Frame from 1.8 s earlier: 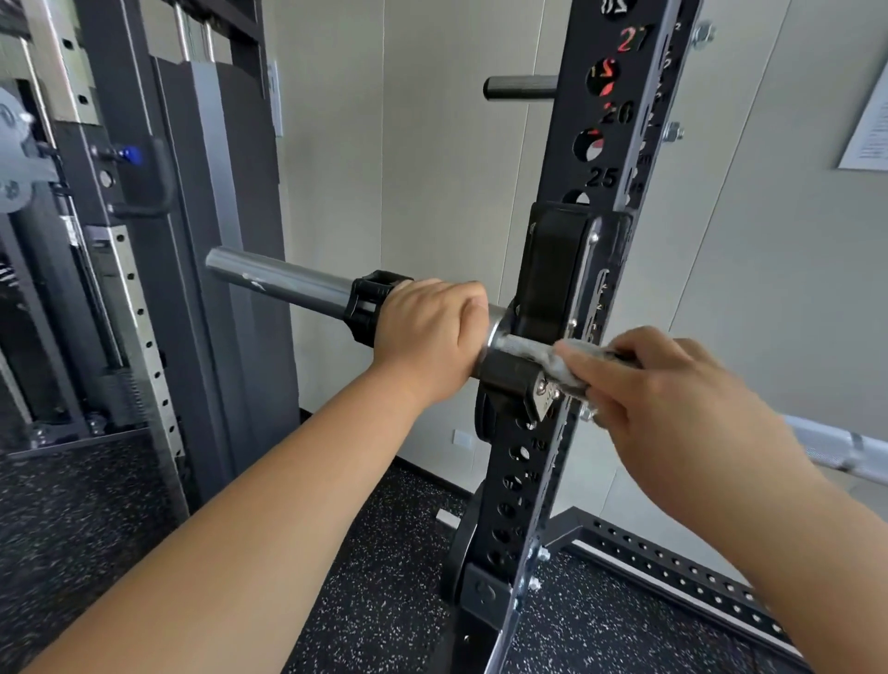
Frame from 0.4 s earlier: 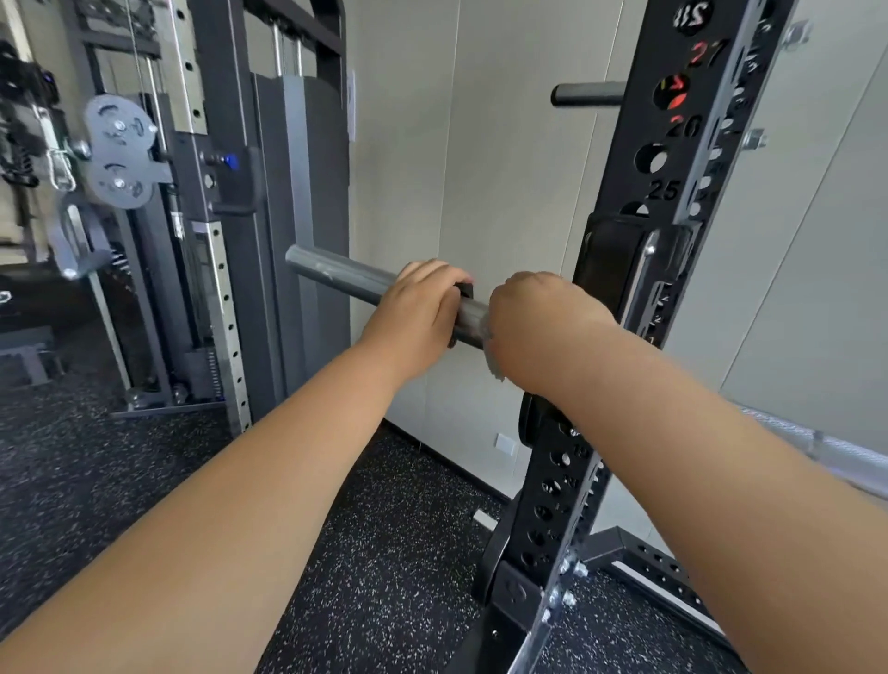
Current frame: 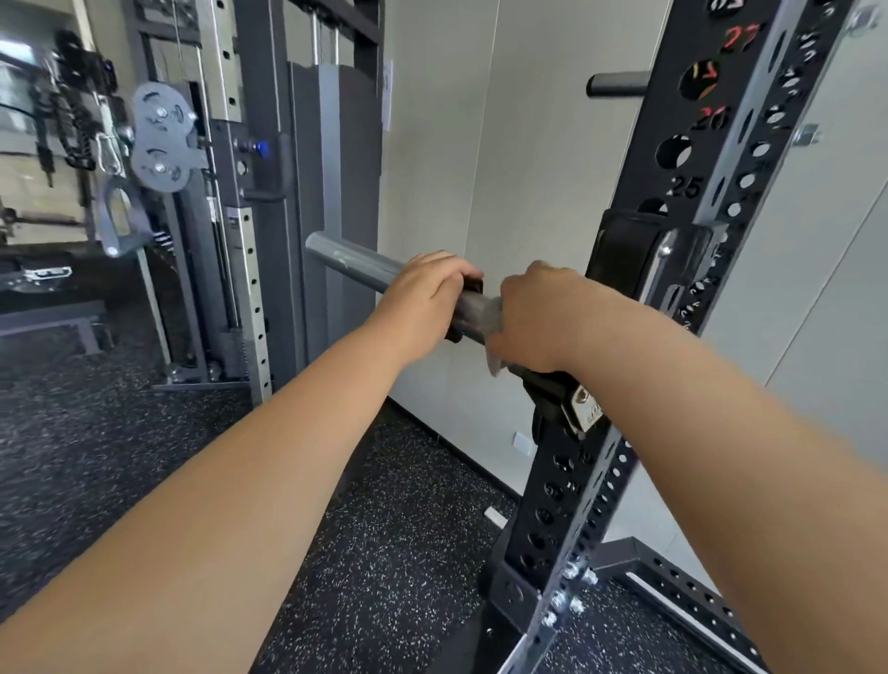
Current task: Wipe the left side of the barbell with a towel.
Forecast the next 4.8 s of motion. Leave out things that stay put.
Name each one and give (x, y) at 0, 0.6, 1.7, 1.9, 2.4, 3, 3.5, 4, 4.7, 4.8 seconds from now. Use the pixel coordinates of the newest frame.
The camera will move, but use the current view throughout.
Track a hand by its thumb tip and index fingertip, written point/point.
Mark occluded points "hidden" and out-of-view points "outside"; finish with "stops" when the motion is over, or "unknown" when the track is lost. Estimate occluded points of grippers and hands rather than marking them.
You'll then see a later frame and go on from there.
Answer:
gray towel: (494, 333) (476, 302) (495, 287) (476, 319) (482, 317) (478, 312) (541, 307) (516, 351) (470, 279) (460, 284)
left hand: (447, 271)/(478, 280) (464, 258)/(484, 284) (467, 256)/(477, 279) (463, 260)/(479, 274) (460, 257)/(465, 278) (452, 255)/(471, 278) (455, 253)/(475, 278) (463, 256)/(479, 276) (435, 294)/(443, 266) (435, 302)/(437, 268)
right hand: (491, 353)/(514, 313) (474, 291)/(500, 307) (509, 273)/(522, 304) (452, 324)/(498, 330) (464, 343)/(480, 284) (469, 340)/(494, 319) (531, 296)/(553, 330) (483, 322)/(510, 323) (456, 276)/(475, 289) (442, 266)/(462, 262)

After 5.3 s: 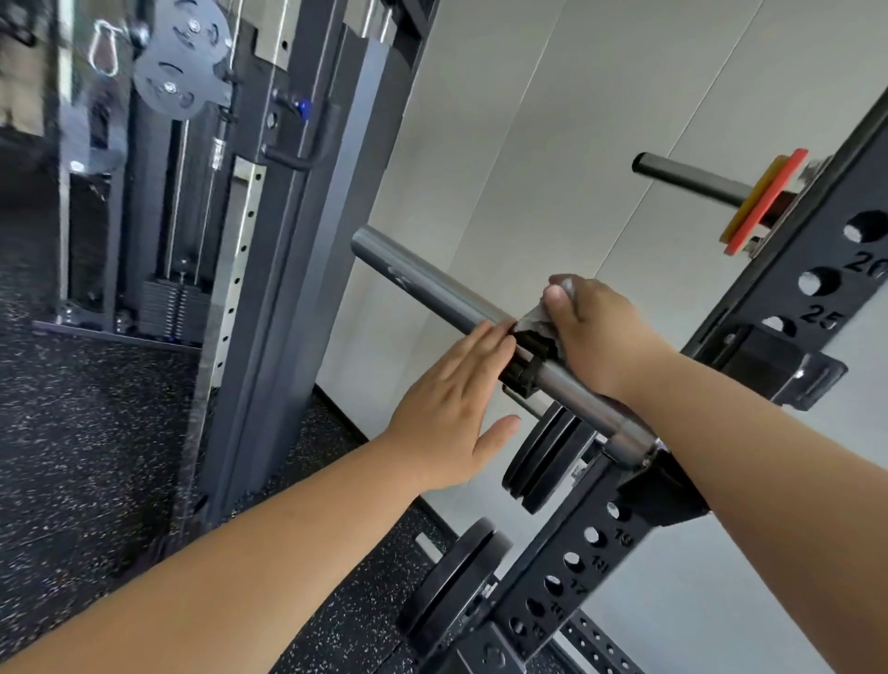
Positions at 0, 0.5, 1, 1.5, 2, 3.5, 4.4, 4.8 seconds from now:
gray towel: (544, 314) (524, 307) (535, 296) (539, 329) (524, 322) (476, 314) (461, 312) (447, 305)
left hand: (514, 405)/(503, 335) (531, 401)/(513, 324) (527, 415)/(506, 336) (549, 374)/(509, 298) (528, 371)/(495, 309) (514, 346)/(455, 298) (546, 351)/(529, 322) (525, 323)/(529, 325)
right hand: (553, 287)/(556, 323) (532, 293)/(532, 313) (538, 283)/(549, 321) (545, 306)/(539, 307) (513, 283)/(512, 321) (439, 311)/(461, 334) (429, 296)/(448, 332) (421, 294)/(431, 319)

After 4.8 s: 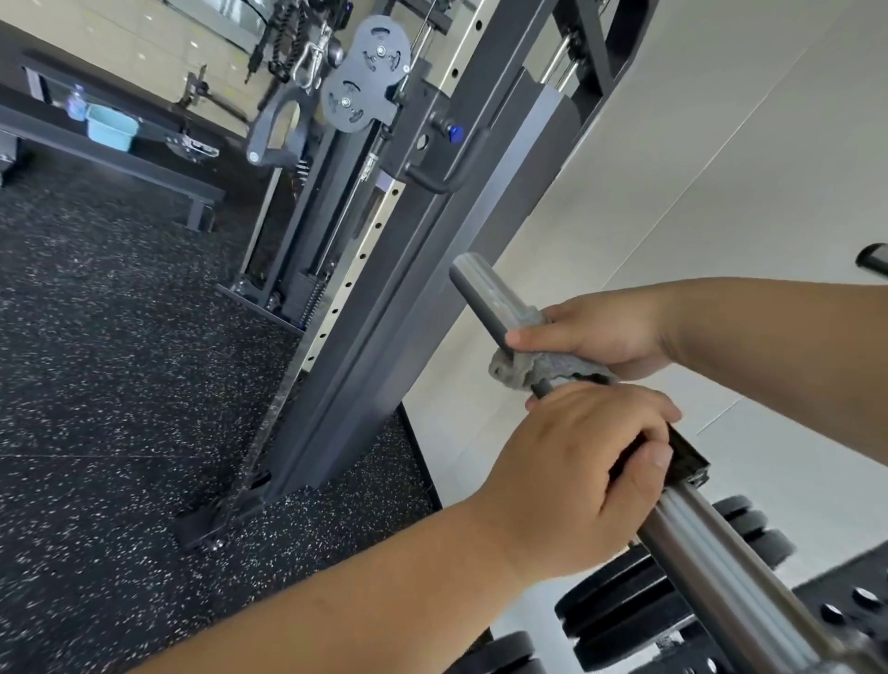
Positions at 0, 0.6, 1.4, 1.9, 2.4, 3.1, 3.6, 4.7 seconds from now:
gray towel: (534, 366) (500, 339) (500, 318) (485, 297) (484, 299) (490, 319) (488, 317) (481, 321)
left hand: (638, 425)/(643, 429) (656, 432)/(678, 422) (649, 431)/(674, 419) (653, 425)/(675, 418) (656, 426)/(676, 416) (661, 428)/(679, 421) (658, 427)/(676, 419) (658, 412)/(678, 419)
right hand: (504, 342)/(510, 376) (465, 322)/(482, 351) (469, 306)/(482, 320) (462, 295)/(467, 243) (479, 292)/(477, 300) (495, 314)/(463, 306) (488, 324)/(505, 280) (487, 333)/(504, 298)

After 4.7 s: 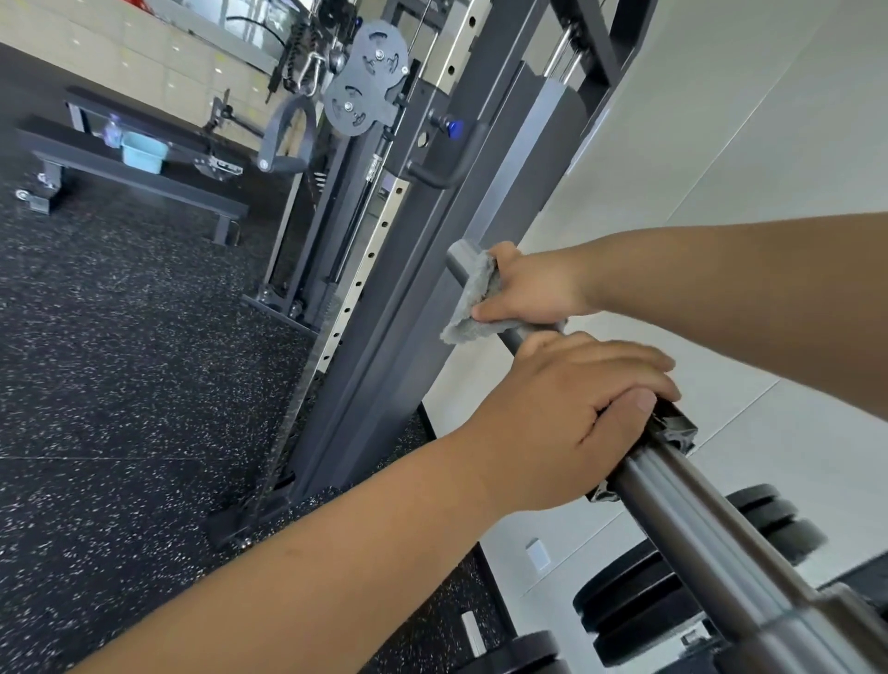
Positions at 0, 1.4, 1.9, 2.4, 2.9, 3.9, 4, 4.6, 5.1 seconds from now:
gray towel: (473, 303) (467, 292) (461, 291) (454, 289) (506, 345) (531, 335) (510, 338) (498, 331) (470, 306)
left hand: (635, 373)/(661, 384) (638, 412)/(665, 375) (618, 397)/(631, 407) (633, 402)/(661, 396) (649, 431)/(636, 416) (597, 457)/(622, 393) (601, 454)/(620, 395) (593, 459)/(623, 395) (625, 450)/(644, 396)
right hand: (478, 314)/(496, 280) (479, 295)/(478, 274) unknown

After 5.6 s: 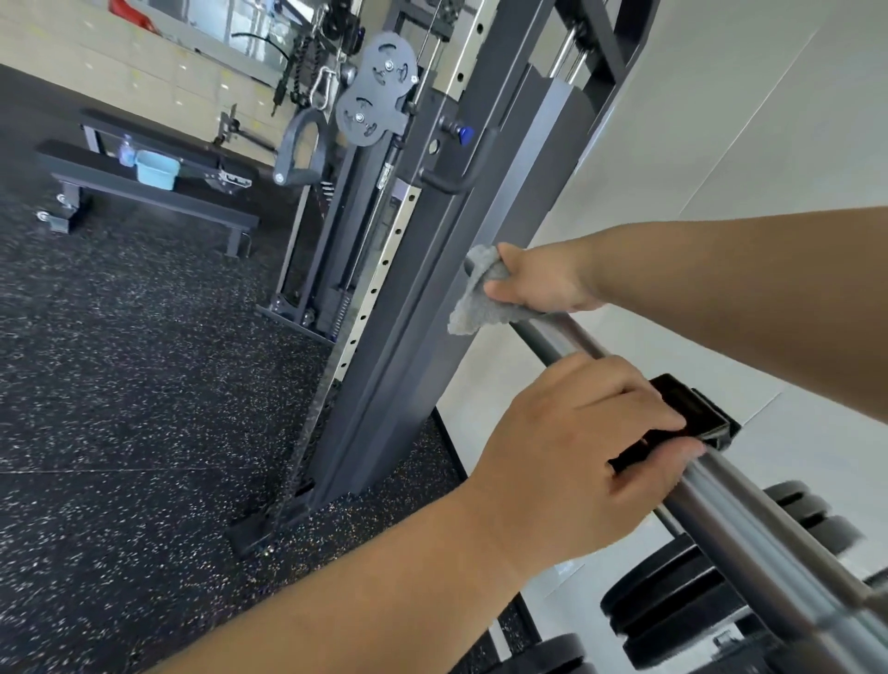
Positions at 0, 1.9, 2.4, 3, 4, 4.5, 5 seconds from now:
gray towel: (480, 295) (508, 303) (563, 317) (677, 345) (714, 471) (675, 469) (655, 499)
left hand: (673, 425)/(658, 416) (666, 415)/(683, 398) (682, 432)/(699, 400) (636, 409)/(653, 402) (665, 375)/(710, 379) (703, 368)/(724, 415) (724, 378)/(726, 431)
right hand: (482, 291)/(496, 278) (513, 309)/(511, 308) unknown

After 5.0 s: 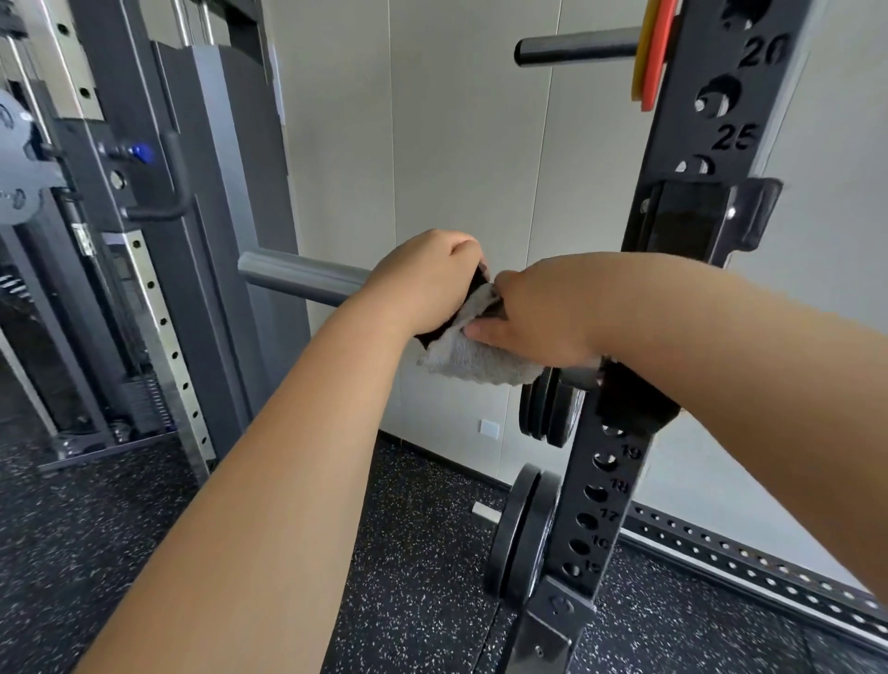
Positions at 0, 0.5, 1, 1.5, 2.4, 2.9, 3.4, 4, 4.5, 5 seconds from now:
gray towel: (475, 347) (479, 346) (485, 345) (495, 341) (500, 319) (491, 346) (498, 345) (496, 348) (500, 340) (496, 324)
left hand: (465, 247)/(487, 278) (465, 249)/(479, 283) (432, 288)/(459, 287) (449, 271)/(477, 271) (463, 234)/(479, 276) (461, 255)/(486, 280) (440, 275)/(467, 277) (432, 272)/(474, 274) (446, 264)/(463, 277) (449, 253)/(483, 264)
right hand: (477, 327)/(502, 308) (486, 316)/(525, 312) (460, 340)/(519, 351) (478, 327)/(530, 343) (533, 300)/(549, 322) (473, 346)/(524, 344) (470, 341)/(531, 344) (459, 348)/(527, 347) (475, 328)/(534, 355) (498, 349)/(515, 361)

